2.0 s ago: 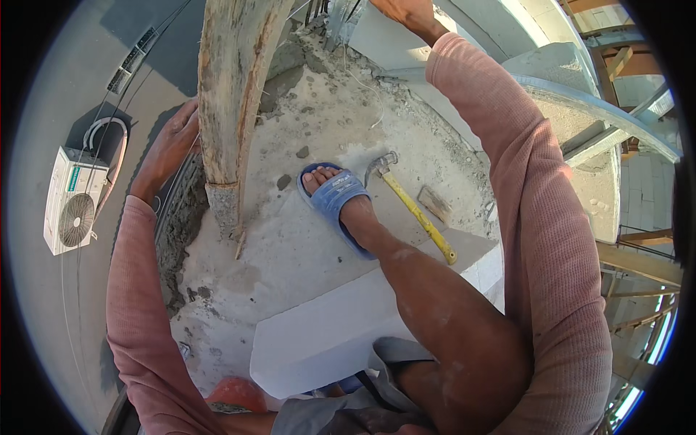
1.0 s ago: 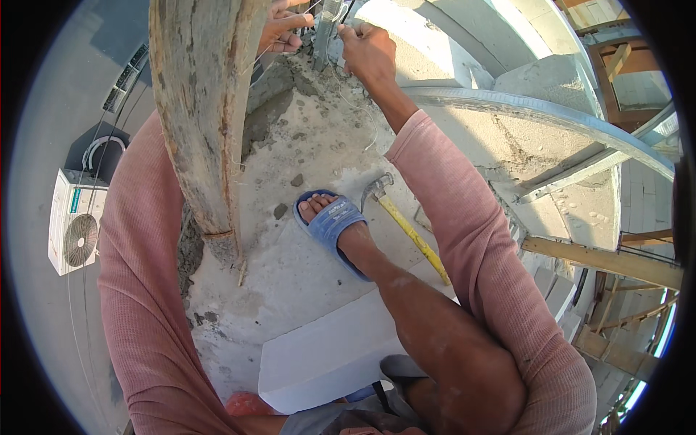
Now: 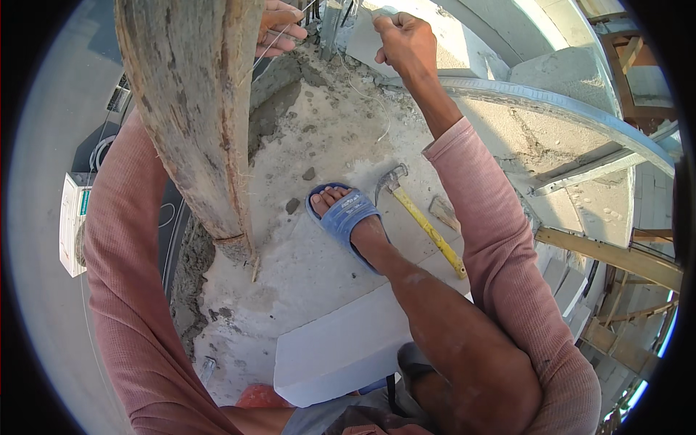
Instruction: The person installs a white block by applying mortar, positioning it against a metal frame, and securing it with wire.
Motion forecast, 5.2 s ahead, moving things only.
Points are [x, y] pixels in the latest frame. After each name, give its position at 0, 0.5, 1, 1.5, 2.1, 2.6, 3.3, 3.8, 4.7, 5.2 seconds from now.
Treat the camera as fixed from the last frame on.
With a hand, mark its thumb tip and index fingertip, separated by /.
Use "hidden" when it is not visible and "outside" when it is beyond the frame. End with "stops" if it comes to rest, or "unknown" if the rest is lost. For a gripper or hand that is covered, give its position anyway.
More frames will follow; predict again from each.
left hand: [299, 10]/[299, 11] [317, 4]/[313, 8] [313, 6]/[311, 7] [306, 10]/[307, 9] [306, 11]/[311, 8] [314, 12]/[319, 6] [313, 4]/[308, 6] outside outside outside
right hand: [380, 18]/[380, 34] [380, 17]/[382, 30] [378, 16]/[382, 27] [384, 13]/[386, 24] [380, 17]/[386, 30] outside outside outside outside outside

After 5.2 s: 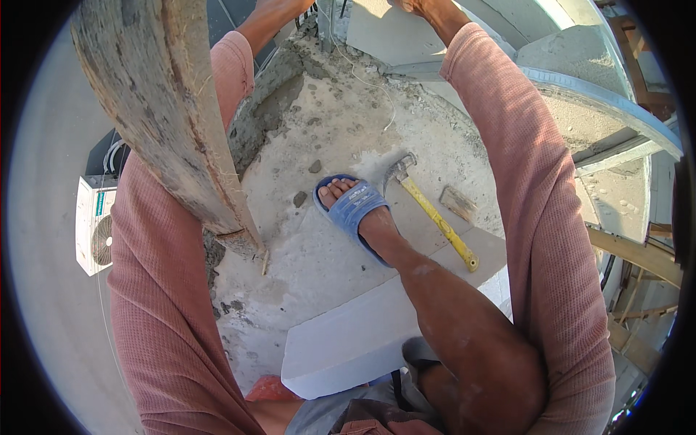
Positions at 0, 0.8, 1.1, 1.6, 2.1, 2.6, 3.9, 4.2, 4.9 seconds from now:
long white concrete block: [389, 322] [389, 322] [389, 322] [389, 322] [389, 322] [389, 322] [389, 322] [389, 322] [403, 318]
thin white string line: hidden [283, 34] [231, 113] [179, 275] stops
left hand: outside outside outside [165, 394]/[155, 377] [198, 415]/[197, 419] outside/[198, 433] outside outside/[298, 430] [364, 355]/[367, 326]
right hand: outside outside outside [428, 114]/[414, 95] [191, 355]/[169, 333] [324, 379]/[290, 353] [366, 356]/[349, 314] [267, 331]/[269, 286] [475, 310]/[459, 279]

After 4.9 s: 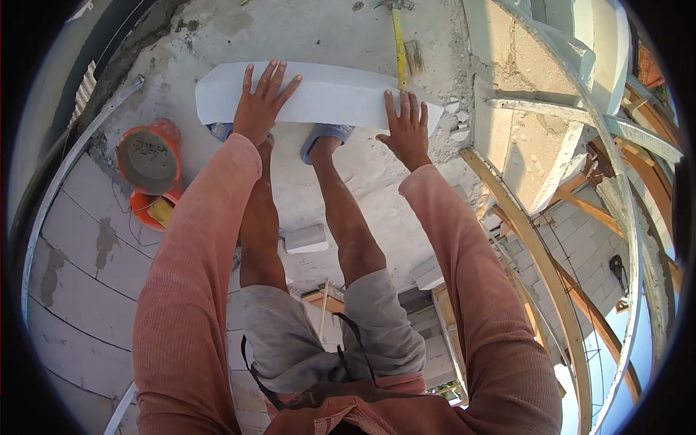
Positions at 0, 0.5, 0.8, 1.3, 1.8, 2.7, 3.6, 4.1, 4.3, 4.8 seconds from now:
long white concrete block: [323, 96] [325, 99] [315, 130] [134, 223] hidden [88, 70] [91, 86] stops
left hand: [272, 108]/[299, 74] [267, 109]/[299, 74] [249, 143]/[282, 100] [94, 253]/[59, 200] unknown
right hand: [380, 132]/[389, 88] [394, 126]/[392, 86] [400, 161]/[398, 110] [362, 257]/[305, 124] unknown

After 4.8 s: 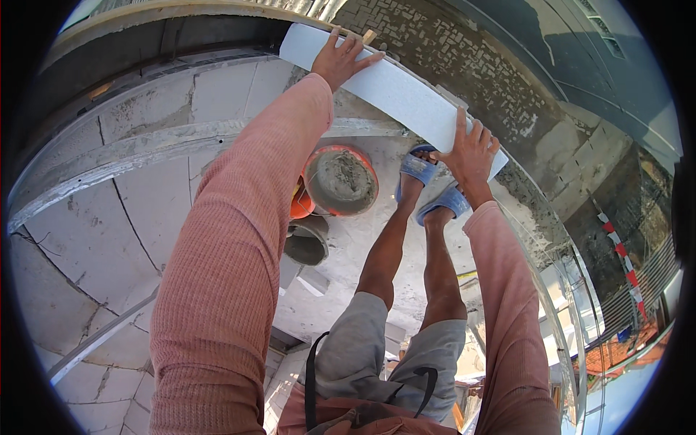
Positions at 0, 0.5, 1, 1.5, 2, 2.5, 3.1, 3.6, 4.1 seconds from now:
long white concrete block: [402, 96] [400, 90] [423, 94] [401, 84] [398, 84] [410, 104] [424, 110] [411, 106] [403, 92]
yellow-handled claw hammer: [468, 274] [468, 274] [468, 274] hidden hidden hidden [478, 264] [481, 271] [486, 283]
left hand: [339, 71]/[386, 50] [382, 207]/[390, 199] [343, 204]/[348, 186] [423, 129]/[414, 112] [420, 119]/[410, 97] [418, 116]/[401, 92] [412, 121]/[413, 100] [424, 130]/[406, 103] [432, 127]/[408, 102]
right hand: [438, 153]/[464, 105] [435, 148]/[460, 100] [444, 143]/[474, 96] [450, 138]/[478, 94] [448, 133]/[479, 90] [449, 140]/[481, 96] [475, 266]/[486, 271] [472, 267]/[478, 274] [485, 296]/[486, 286]

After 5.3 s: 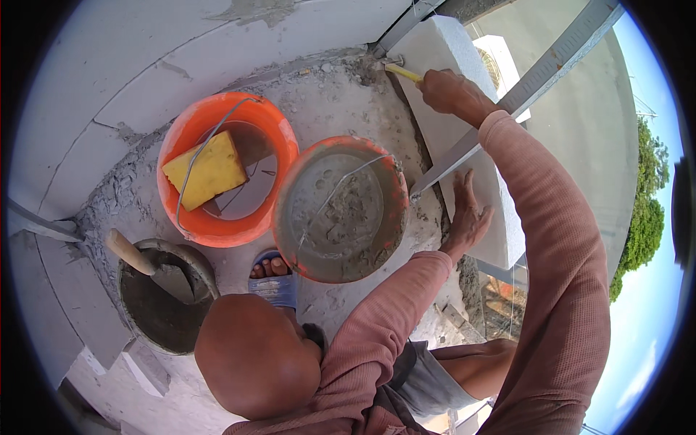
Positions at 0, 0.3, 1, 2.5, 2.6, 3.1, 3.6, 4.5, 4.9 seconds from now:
long white concrete block: [457, 130] [452, 112] [453, 135] [432, 135] [458, 150] [458, 144] [460, 121] [469, 164] [469, 164]
yellow-handled claw hammer: [411, 75] [368, 100] [341, 104] [334, 82] [359, 99] [379, 83] [534, 205] [400, 256] [389, 257]
left hand: [487, 203]/[465, 165] [479, 201]/[461, 169] [481, 198]/[460, 162] [471, 199]/[466, 170] [478, 202]/[470, 172] [486, 194]/[468, 168] [472, 188]/[462, 170] [435, 207]/[424, 204] outside
right hand: [409, 83]/[423, 91] [382, 104]/[390, 105] [362, 102]/[377, 114] [358, 82]/[375, 84] [366, 91]/[385, 98] [398, 91]/[410, 102] [538, 265]/[539, 265] [395, 277]/[396, 277] [389, 283]/[392, 283]

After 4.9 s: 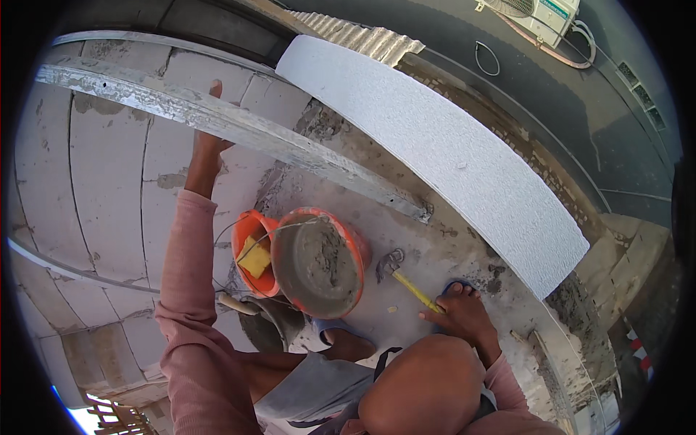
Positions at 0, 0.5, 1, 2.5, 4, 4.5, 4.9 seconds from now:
yellow-handled claw hammer: [413, 289] [413, 299] [417, 303] stops
left hand: [216, 87]/[236, 106] [265, 50]/[262, 67] [268, 52]/[265, 68] [269, 67]/[261, 85] [274, 71]/[259, 67] [273, 85]/[265, 88] [257, 86]/[256, 83]
right hand: [424, 315]/[445, 313] [424, 323]/[445, 317] [429, 326]/[441, 306] [469, 285]/[472, 282] [464, 284]/[467, 277] [457, 279]/[460, 269] [443, 278]/[447, 265]

